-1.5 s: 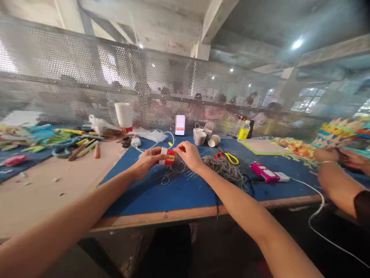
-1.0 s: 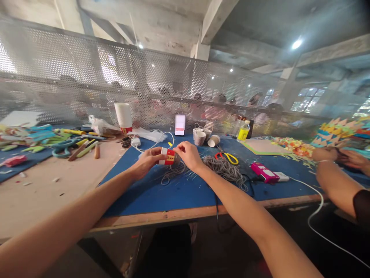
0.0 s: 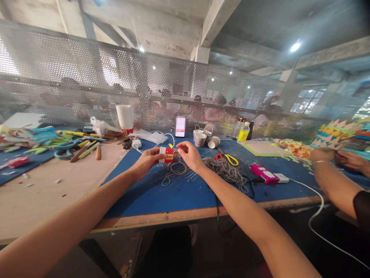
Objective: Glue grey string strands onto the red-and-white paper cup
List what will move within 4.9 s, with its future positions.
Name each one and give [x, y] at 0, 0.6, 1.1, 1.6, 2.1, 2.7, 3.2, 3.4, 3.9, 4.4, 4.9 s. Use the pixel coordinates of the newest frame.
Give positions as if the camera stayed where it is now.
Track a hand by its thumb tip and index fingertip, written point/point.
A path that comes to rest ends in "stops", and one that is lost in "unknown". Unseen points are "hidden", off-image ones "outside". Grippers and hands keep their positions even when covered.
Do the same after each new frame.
red-and-white paper cup: [169, 156] [165, 156] [164, 154] [163, 152] [162, 152] [160, 149] stops
blue hot glue gun: hidden [184, 155] [188, 153] [197, 141] [190, 134] [180, 143] [179, 147] stops
left hand: [169, 155]/[171, 152] [166, 151]/[165, 153] [165, 150]/[164, 152] [163, 149]/[164, 149] [162, 149]/[164, 149] stops
right hand: [179, 150]/[177, 148] [183, 144]/[186, 147] [188, 157]/[194, 154] [193, 142]/[196, 140] [186, 141]/[187, 142] [176, 149]/[180, 154] [176, 152]/[180, 153] stops

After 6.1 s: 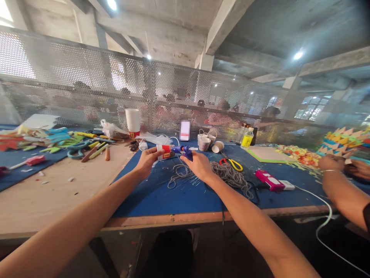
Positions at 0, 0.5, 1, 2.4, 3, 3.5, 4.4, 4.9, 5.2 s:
red-and-white paper cup: [165, 152] [165, 151] [164, 151] [164, 151] [165, 152] [167, 153] [169, 152] [176, 160] [176, 162]
blue hot glue gun: [184, 151] [184, 151] [183, 152] [183, 153] [190, 145] [197, 147] [195, 154] stops
left hand: [167, 150]/[168, 149] [167, 150]/[167, 149] [167, 149]/[168, 149] [166, 148]/[165, 149] [167, 149]/[167, 149] [168, 151]/[168, 150] [171, 150]/[171, 150] [177, 159]/[178, 157] [178, 161]/[180, 160]
right hand: [181, 157]/[186, 155] [181, 157]/[186, 155] [181, 157]/[186, 156] [180, 158]/[185, 155] [187, 148]/[188, 150] [199, 154]/[201, 150] [178, 161]/[178, 158] [183, 154]/[183, 156] [181, 154]/[182, 157]

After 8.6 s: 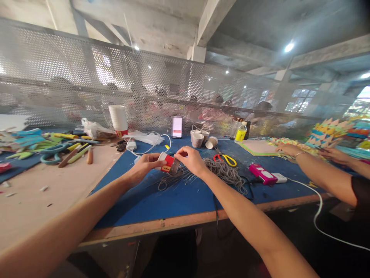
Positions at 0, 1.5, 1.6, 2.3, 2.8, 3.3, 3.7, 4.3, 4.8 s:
red-and-white paper cup: [168, 164] [168, 165] [168, 164] [169, 164] [169, 163] [166, 157] [165, 156] [162, 153] [160, 150]
left hand: [168, 162]/[172, 160] [169, 163]/[171, 163] [169, 163]/[171, 163] [169, 164]/[171, 163] [168, 163]/[172, 161] [166, 159]/[170, 155] [166, 159]/[169, 155] [161, 152]/[158, 154] [158, 150]/[156, 151]

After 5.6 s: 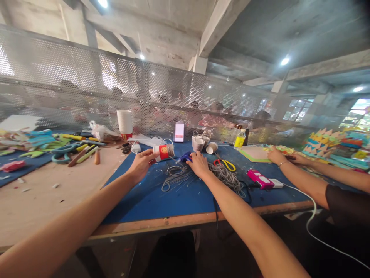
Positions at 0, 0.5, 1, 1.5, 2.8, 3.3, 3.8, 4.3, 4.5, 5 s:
blue hot glue gun: [186, 157] [193, 143] [189, 143] [179, 153] [178, 155] stops
right hand: [188, 161]/[191, 156] [191, 147]/[191, 147] [182, 148]/[183, 153] [173, 158]/[177, 160] [174, 160]/[178, 161] stops

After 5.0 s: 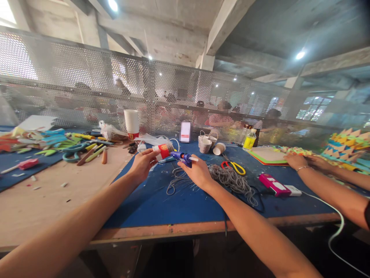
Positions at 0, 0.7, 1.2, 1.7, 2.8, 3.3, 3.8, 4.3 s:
red-and-white paper cup: [163, 151] [165, 154] [167, 154] [171, 157] [173, 161] [175, 165] stops
blue hot glue gun: [183, 158] [190, 151] [194, 153] [192, 159] hidden [194, 160] hidden hidden
left hand: [163, 150]/[159, 152] [163, 152]/[161, 153] [166, 153]/[164, 152] [169, 156]/[167, 155] [172, 159]/[172, 158] [176, 162]/[174, 161] [177, 165]/[175, 163] [176, 165]/[176, 163]
right hand: [179, 163]/[185, 164] [184, 155]/[188, 156] [196, 160]/[198, 154] [195, 164]/[197, 158] [184, 160]/[184, 160] stops

